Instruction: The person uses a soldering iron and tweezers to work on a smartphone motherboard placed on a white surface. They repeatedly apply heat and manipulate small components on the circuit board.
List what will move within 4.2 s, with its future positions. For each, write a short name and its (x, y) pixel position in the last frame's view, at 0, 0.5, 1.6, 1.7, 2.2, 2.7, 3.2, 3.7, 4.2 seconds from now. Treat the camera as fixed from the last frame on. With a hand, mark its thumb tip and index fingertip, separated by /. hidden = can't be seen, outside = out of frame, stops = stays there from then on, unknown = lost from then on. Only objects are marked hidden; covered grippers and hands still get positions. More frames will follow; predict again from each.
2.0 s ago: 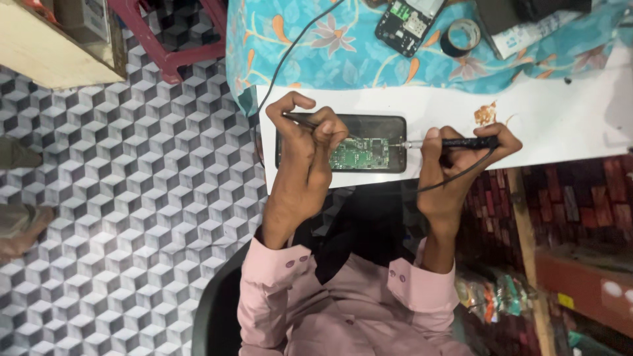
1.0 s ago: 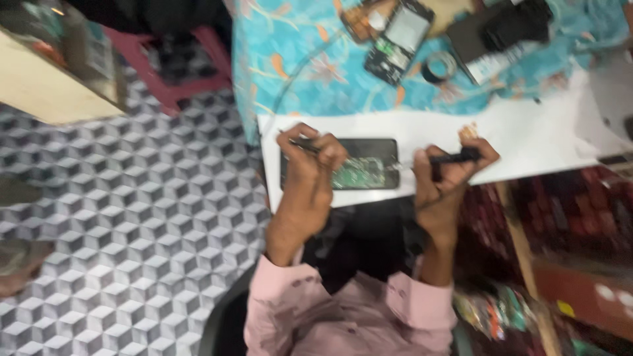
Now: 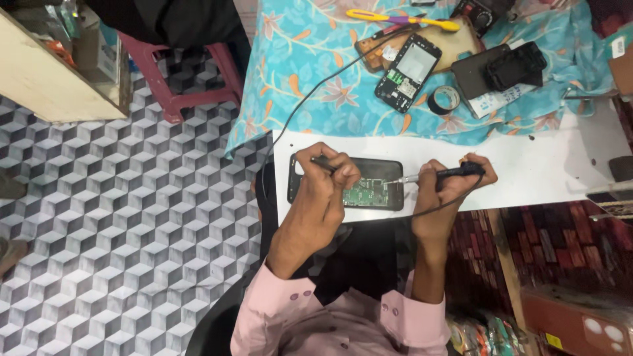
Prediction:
black corded soldering iron: (442, 173) (435, 175) (444, 185) (443, 184) (442, 188) (443, 184) (451, 183) (437, 181) (433, 183)
left hand: (345, 164)/(331, 164) (343, 165)/(332, 161) (350, 164)/(337, 159) (346, 165)/(337, 161) (347, 165)/(337, 162) (348, 170)/(337, 166) (349, 172)/(339, 168) (347, 175)/(335, 168) (343, 177)/(335, 167)
right hand: (429, 167)/(454, 158) (419, 166)/(442, 160) (436, 171)/(464, 171) (433, 174)/(461, 172) (434, 175)/(463, 169) (430, 176)/(429, 194) (432, 176)/(432, 200) (416, 174)/(415, 197) (413, 175)/(413, 199)

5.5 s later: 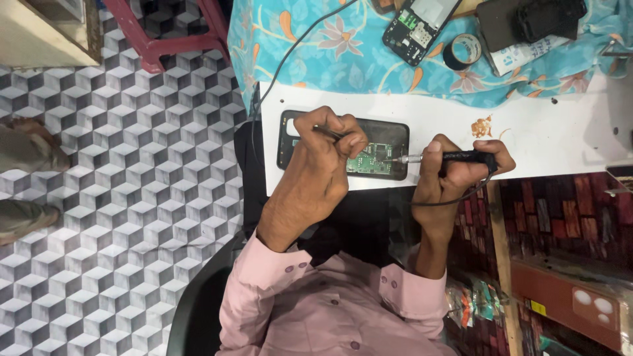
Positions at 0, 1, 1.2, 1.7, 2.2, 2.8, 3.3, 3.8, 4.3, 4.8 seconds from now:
black corded soldering iron: (448, 156) (456, 155) (456, 153) (458, 156) (461, 154) (460, 151) (460, 154) (465, 156) stops
thin dark metal tweezers: (334, 135) (332, 134) (329, 132) (330, 133) (335, 134) (336, 134) (336, 144) (346, 145) stops
left hand: (342, 142)/(334, 130) (340, 138)/(331, 131) (336, 139)/(330, 125) (342, 135)/(332, 128) (340, 144)/(339, 128) (335, 146)/(338, 131) (343, 151)/(339, 148) (357, 143)/(343, 142) (362, 143)/(343, 140) (357, 144)/(345, 138)
right hand: (434, 146)/(427, 178) (439, 143)/(427, 171) (446, 141)/(429, 163) (451, 140)/(437, 167) (451, 143)/(456, 155) (445, 136)/(462, 145) (447, 145)/(465, 158) (456, 142)/(489, 140) (450, 148)/(479, 149) (454, 144)/(488, 142)

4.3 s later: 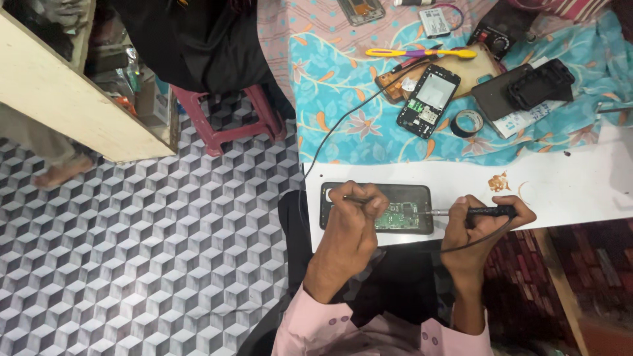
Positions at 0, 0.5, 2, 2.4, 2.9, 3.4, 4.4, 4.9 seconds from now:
left hand: (374, 201)/(356, 200) (370, 202)/(358, 198) (374, 201)/(360, 200) (375, 207)/(372, 216) (372, 204)/(360, 199) (375, 203)/(364, 191) (377, 202)/(362, 199) (378, 202)/(365, 194)
right hand: (459, 201)/(485, 201) (460, 197)/(489, 194) (460, 198)/(491, 193) (464, 204)/(499, 201) (456, 208)/(456, 219) (456, 203)/(488, 202) (455, 208)/(487, 208) (458, 208)/(484, 211)

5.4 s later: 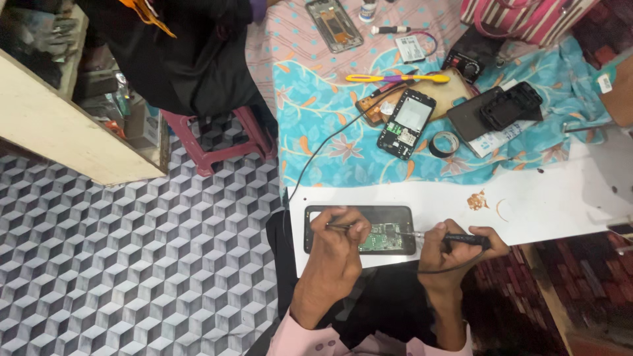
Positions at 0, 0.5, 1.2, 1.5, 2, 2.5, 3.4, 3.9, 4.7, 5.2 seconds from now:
left hand: (352, 229)/(345, 214) (354, 224)/(336, 198) (357, 225)/(344, 217) (357, 224)/(342, 217) (355, 224)/(341, 216) (357, 226)/(343, 219) (351, 228)/(339, 221) (345, 232)/(338, 221) (347, 234)/(340, 226) (347, 230)/(334, 227)
right hand: (439, 225)/(462, 227) (439, 225)/(436, 237) (433, 229)/(429, 247) (435, 228)/(461, 226) (435, 224)/(449, 231) (438, 224)/(432, 245) (435, 223)/(430, 246) (435, 222)/(432, 240) (436, 217)/(461, 211) (432, 218)/(458, 213)

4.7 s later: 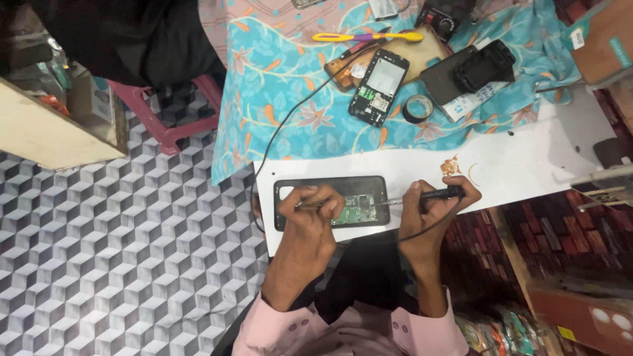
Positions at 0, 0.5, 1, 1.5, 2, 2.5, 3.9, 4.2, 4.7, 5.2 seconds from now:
thin dark metal tweezers: (318, 206) (314, 208) (310, 203) stops
left hand: (323, 210)/(314, 203) (323, 207)/(308, 204) (316, 205)/(305, 196) (314, 206)/(299, 189) stops
right hand: (413, 187)/(438, 179) (409, 187)/(435, 181) (402, 190)/(407, 218) (404, 185)/(427, 179) (404, 184)/(399, 204) (402, 185)/(410, 198) (407, 184)/(421, 189) (410, 179)/(418, 195) (412, 187)/(418, 201) (405, 182)/(403, 211)

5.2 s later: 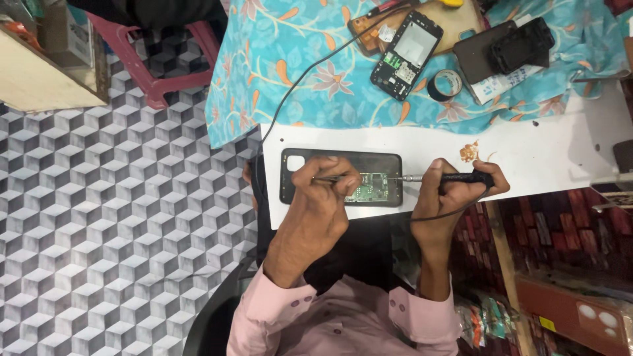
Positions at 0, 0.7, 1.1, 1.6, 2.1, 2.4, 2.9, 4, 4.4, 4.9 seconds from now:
left hand: (338, 182)/(329, 166) (342, 178)/(332, 167) (340, 177)/(333, 166) (343, 179)/(336, 167) (341, 192)/(354, 190) (338, 192)/(339, 175) (345, 180)/(337, 169) (343, 183)/(340, 176) (340, 183)/(335, 173) (339, 186)/(338, 171)
right hand: (436, 164)/(428, 195) (431, 167)/(427, 200) (432, 163)/(426, 197) (435, 166)/(432, 193) (443, 172)/(445, 187) (438, 169)/(433, 203) (439, 168)/(430, 198) (443, 166)/(463, 166) (438, 167)/(463, 164) (438, 163)/(436, 173)

